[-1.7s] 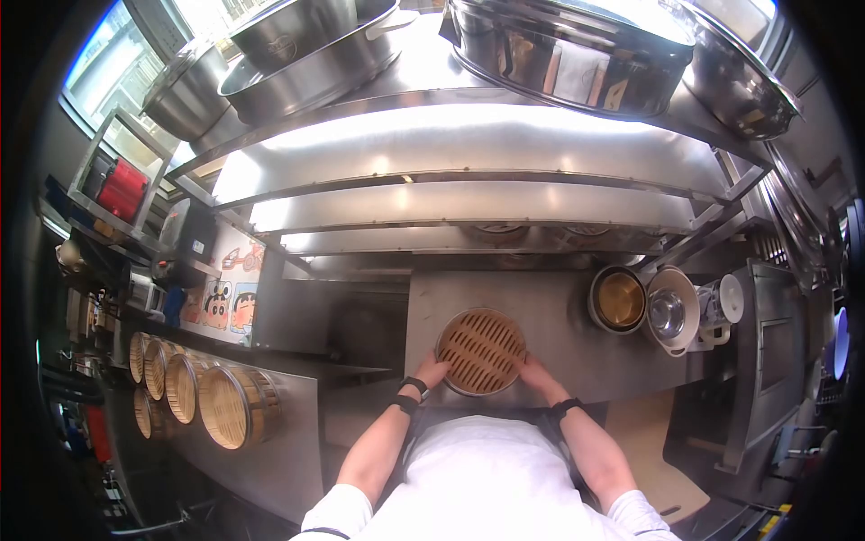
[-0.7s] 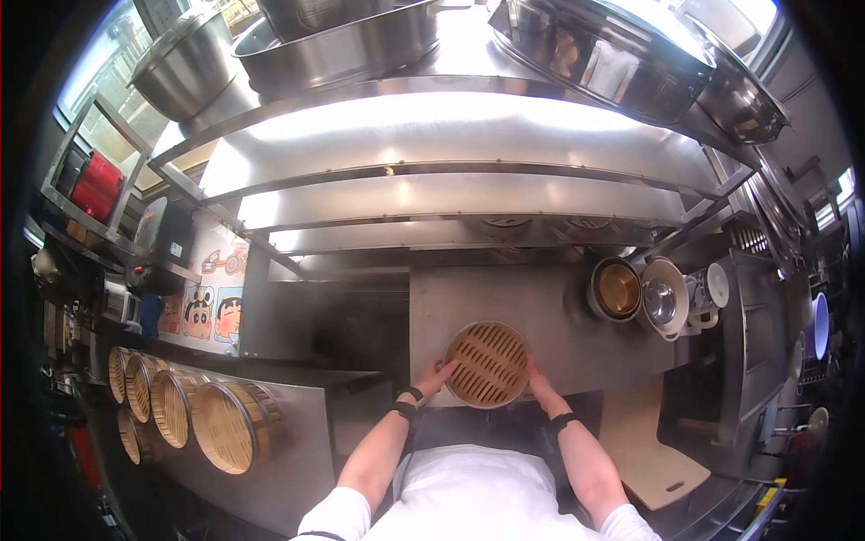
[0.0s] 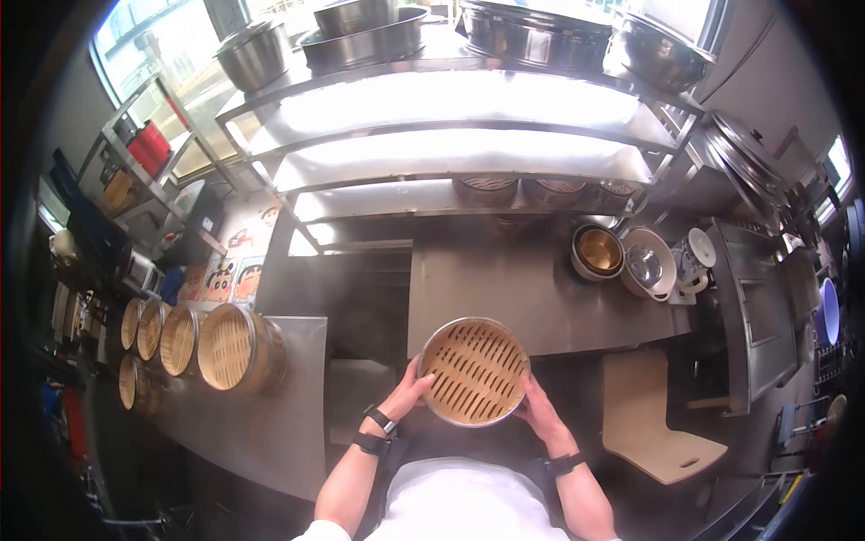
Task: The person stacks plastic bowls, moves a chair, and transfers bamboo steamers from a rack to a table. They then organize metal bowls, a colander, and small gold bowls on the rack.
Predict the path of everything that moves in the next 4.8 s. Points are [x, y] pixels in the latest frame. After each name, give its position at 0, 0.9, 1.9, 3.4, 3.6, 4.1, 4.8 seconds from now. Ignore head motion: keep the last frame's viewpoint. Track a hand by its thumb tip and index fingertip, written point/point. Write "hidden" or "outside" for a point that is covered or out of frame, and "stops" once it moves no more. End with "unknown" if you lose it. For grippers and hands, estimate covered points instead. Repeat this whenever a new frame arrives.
stack of bamboo steamers: [474, 372] [260, 460] [153, 397] stops
bamboo steamer: [487, 189] [487, 189] [487, 189] [487, 189] [490, 190] [493, 232] [505, 292]
bamboo steamer: [557, 192] [557, 192] [557, 192] [557, 192] [557, 192] [571, 192] [531, 224]
left hand: [431, 376]/[420, 355] [230, 495]/[232, 475] [202, 447]/[212, 443] [490, 234]/[480, 212] [491, 200]/[479, 178] [491, 266]/[479, 253] [480, 296]/[461, 298]
right hand: [527, 378]/[520, 365] [255, 459]/[265, 441] [287, 476]/[293, 473] [600, 306]/[592, 307] [594, 286]/[588, 287] [586, 203]/[591, 193] [563, 246]/[567, 234]

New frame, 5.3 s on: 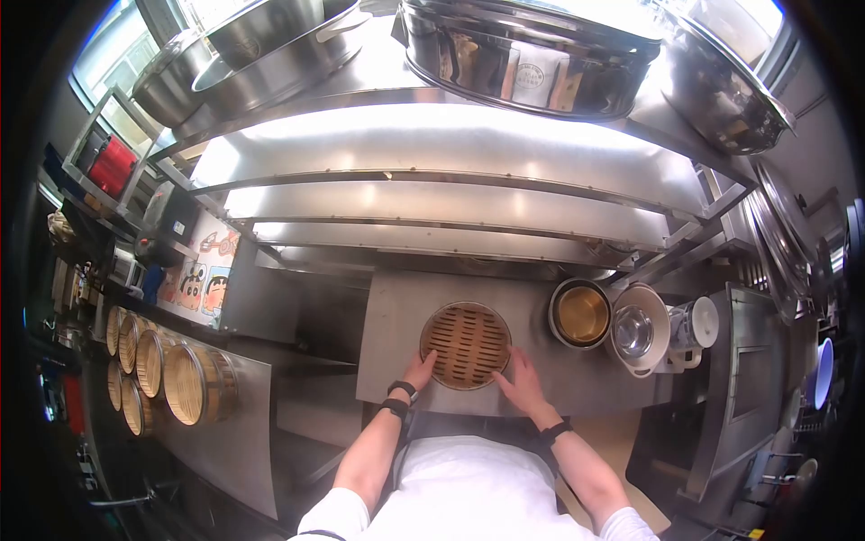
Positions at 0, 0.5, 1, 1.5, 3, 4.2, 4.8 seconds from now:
bamboo steamer: [464, 354] [470, 353] [467, 379] [467, 443] [181, 467] [181, 438] [181, 438]
bamboo steamer: [465, 345] [471, 345] [468, 374] [468, 444] [167, 460] [159, 434] [159, 434]
left hand: [434, 350]/[428, 349] [443, 357]/[434, 345] [438, 361]/[426, 360] [426, 437]/[423, 412] [167, 482]/[177, 473] [319, 509]/[328, 506] [426, 427]/[427, 422]
right hand: [498, 374]/[507, 353] [517, 341]/[511, 339] [512, 383]/[505, 382] [517, 463]/[517, 438] [207, 494]/[217, 486] [439, 528]/[434, 519] [547, 453]/[537, 447]

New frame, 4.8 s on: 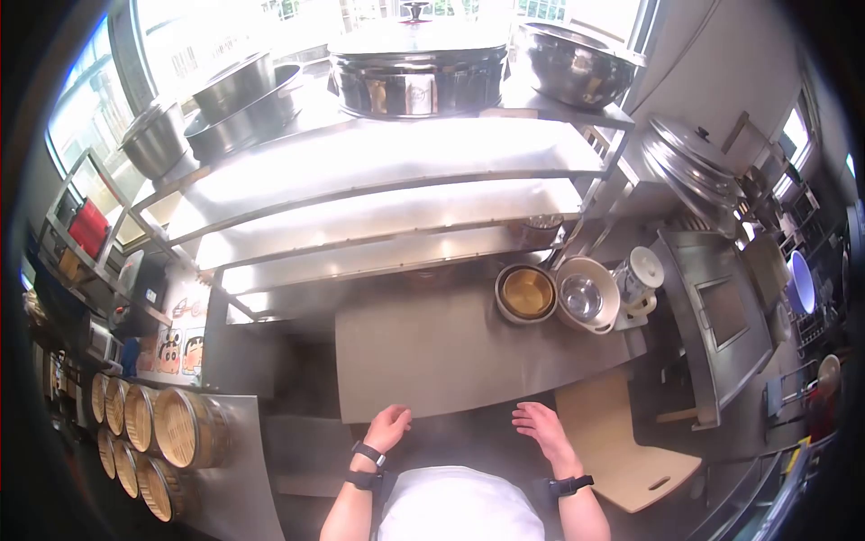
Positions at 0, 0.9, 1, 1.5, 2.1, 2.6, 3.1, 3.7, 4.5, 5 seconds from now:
bamboo steamer: hidden hidden hidden [419, 322] [427, 365] [435, 354] [438, 357] [441, 400] [343, 509] [242, 524]
bamboo steamer: [538, 231] [539, 231] [539, 230] [539, 230] [434, 297] [429, 336] [429, 339] [438, 391] [322, 524] [213, 526]
left hand: [410, 412]/[410, 412] [433, 278]/[422, 273] [432, 281]/[420, 273] [435, 349]/[421, 344] [393, 358]/[394, 362] [402, 352]/[396, 356] [407, 354]/[399, 350] [406, 399]/[403, 395] outside/[283, 530] outside
right hand: [530, 406]/[520, 406] [556, 254]/[550, 257] [555, 249]/[549, 252] [532, 237]/[540, 227] [469, 334]/[471, 320] [461, 324]/[472, 316] [463, 314]/[461, 325] [483, 377]/[481, 380] [363, 510]/[353, 499] [233, 527]/[242, 516]

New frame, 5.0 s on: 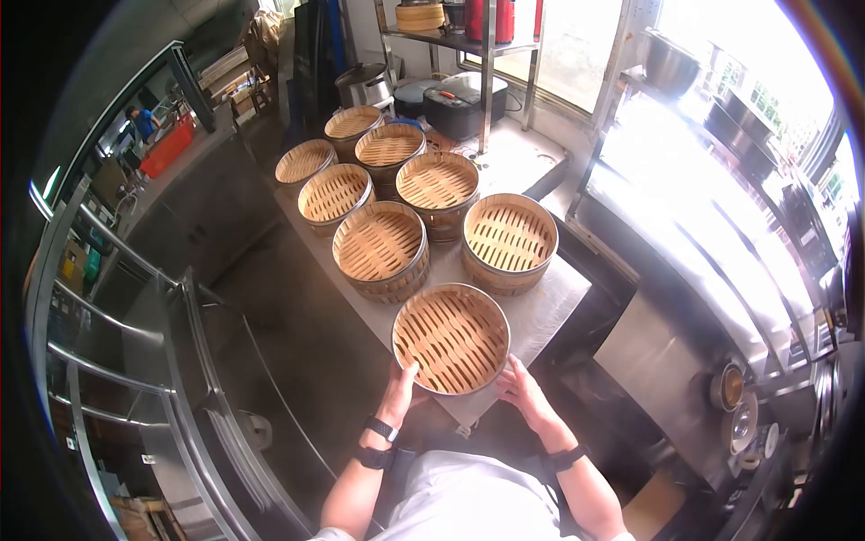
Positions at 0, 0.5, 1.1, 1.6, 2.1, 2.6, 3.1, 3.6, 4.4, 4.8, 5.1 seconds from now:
bamboo steamer: [453, 357] [451, 327] stops
bamboo steamer: [451, 338] [453, 301] stops
beige plastic colander: [742, 425] [742, 425] [742, 425] [742, 425] [742, 425] [742, 423] [730, 437] [701, 442] [693, 369] [684, 377] [676, 377]
small steel bowl: [739, 426] [739, 426] [739, 426] [739, 426] [739, 426] [733, 422] [722, 434] [690, 447] [683, 378] [738, 362] [811, 340]
left hand: [416, 362]/[409, 348] [422, 368]/[426, 364] [627, 451]/[622, 454] [676, 417]/[670, 420] [707, 384]/[702, 388] [709, 390]/[703, 394] [708, 400]/[702, 403] [693, 383]/[683, 385] [676, 365]/[669, 362] [686, 356]/[677, 359] [671, 368]/[666, 359]
right hand: [520, 364]/[506, 358] [590, 413]/[570, 412] [675, 493]/[666, 489] [712, 469]/[705, 465] [743, 422]/[737, 422] [747, 439]/[753, 445] [726, 460]/[728, 463] [706, 467]/[711, 464] [699, 387]/[703, 385] [746, 376]/[745, 369] [811, 359]/[809, 358]

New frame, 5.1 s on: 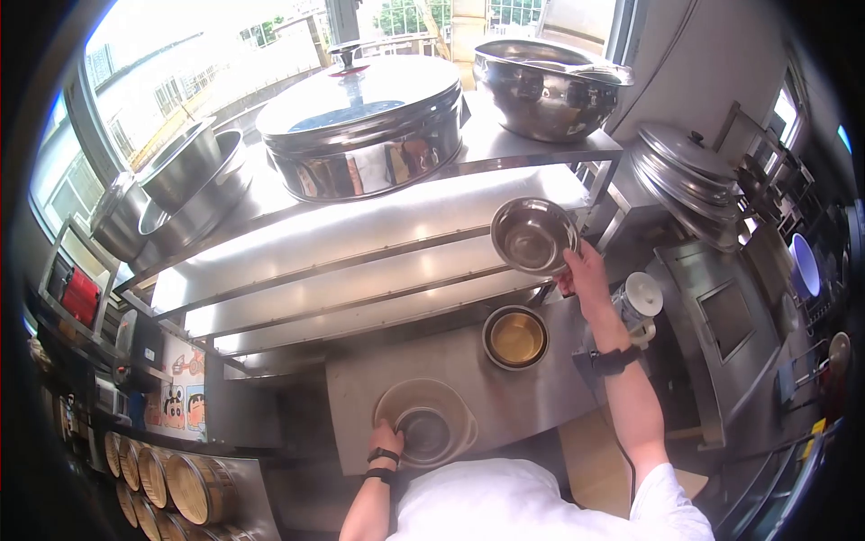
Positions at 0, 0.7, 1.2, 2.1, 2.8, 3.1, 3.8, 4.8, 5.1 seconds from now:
small steel bowl: [532, 235] [559, 178] stops
small steel bowl: [423, 434] [422, 435] [423, 414] [492, 191] stops
small steel bowl: hidden hidden hidden [422, 434] [416, 427] [382, 358] [416, 204] [424, 199] [424, 199]
small steel bowl: hidden hidden hidden hidden hidden [420, 432] [421, 434] [425, 413] [428, 368]
left hand: [400, 431]/[388, 427] [400, 440]/[392, 441] [394, 424]/[391, 432] [400, 436]/[390, 436] [398, 429]/[390, 433] [352, 373]/[350, 389] [394, 214]/[394, 228] [410, 299]/[400, 285] [404, 406]/[398, 376]
right hand: [567, 249]/[561, 250] [515, 290]/[507, 287] [457, 412]/[454, 399] [519, 199]/[515, 201] [464, 415]/[462, 408] [451, 427]/[455, 415] [443, 416]/[443, 413] [449, 404]/[451, 402] [463, 359]/[460, 364]

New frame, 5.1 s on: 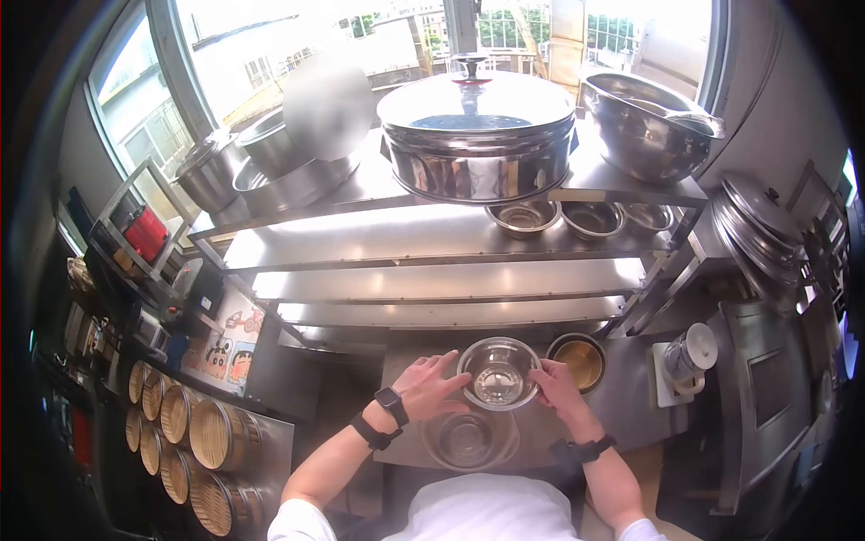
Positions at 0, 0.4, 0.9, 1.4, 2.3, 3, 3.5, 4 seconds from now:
small steel bowl: [499, 373] [430, 275] [428, 228] [440, 223] stops
small steel bowl: [465, 440] [465, 440] [462, 439] [460, 435] [454, 424] [407, 328] [345, 250] [363, 226]
small steel bowl: hidden hidden hidden hidden hidden [401, 436] [454, 437] [455, 436]
left hand: [467, 404]/[469, 375] [409, 311]/[402, 288] [424, 254]/[410, 235] [432, 247]/[418, 231] [436, 295]/[433, 266] [398, 361]/[390, 344] [350, 279]/[337, 265] [362, 248]/[355, 234]
right hand: [531, 372]/[527, 376] [489, 434]/[500, 430] [489, 428]/[494, 423] [489, 425]/[492, 420] [476, 422]/[489, 427] [496, 353]/[484, 366] [485, 423]/[488, 419] [489, 423]/[491, 420]

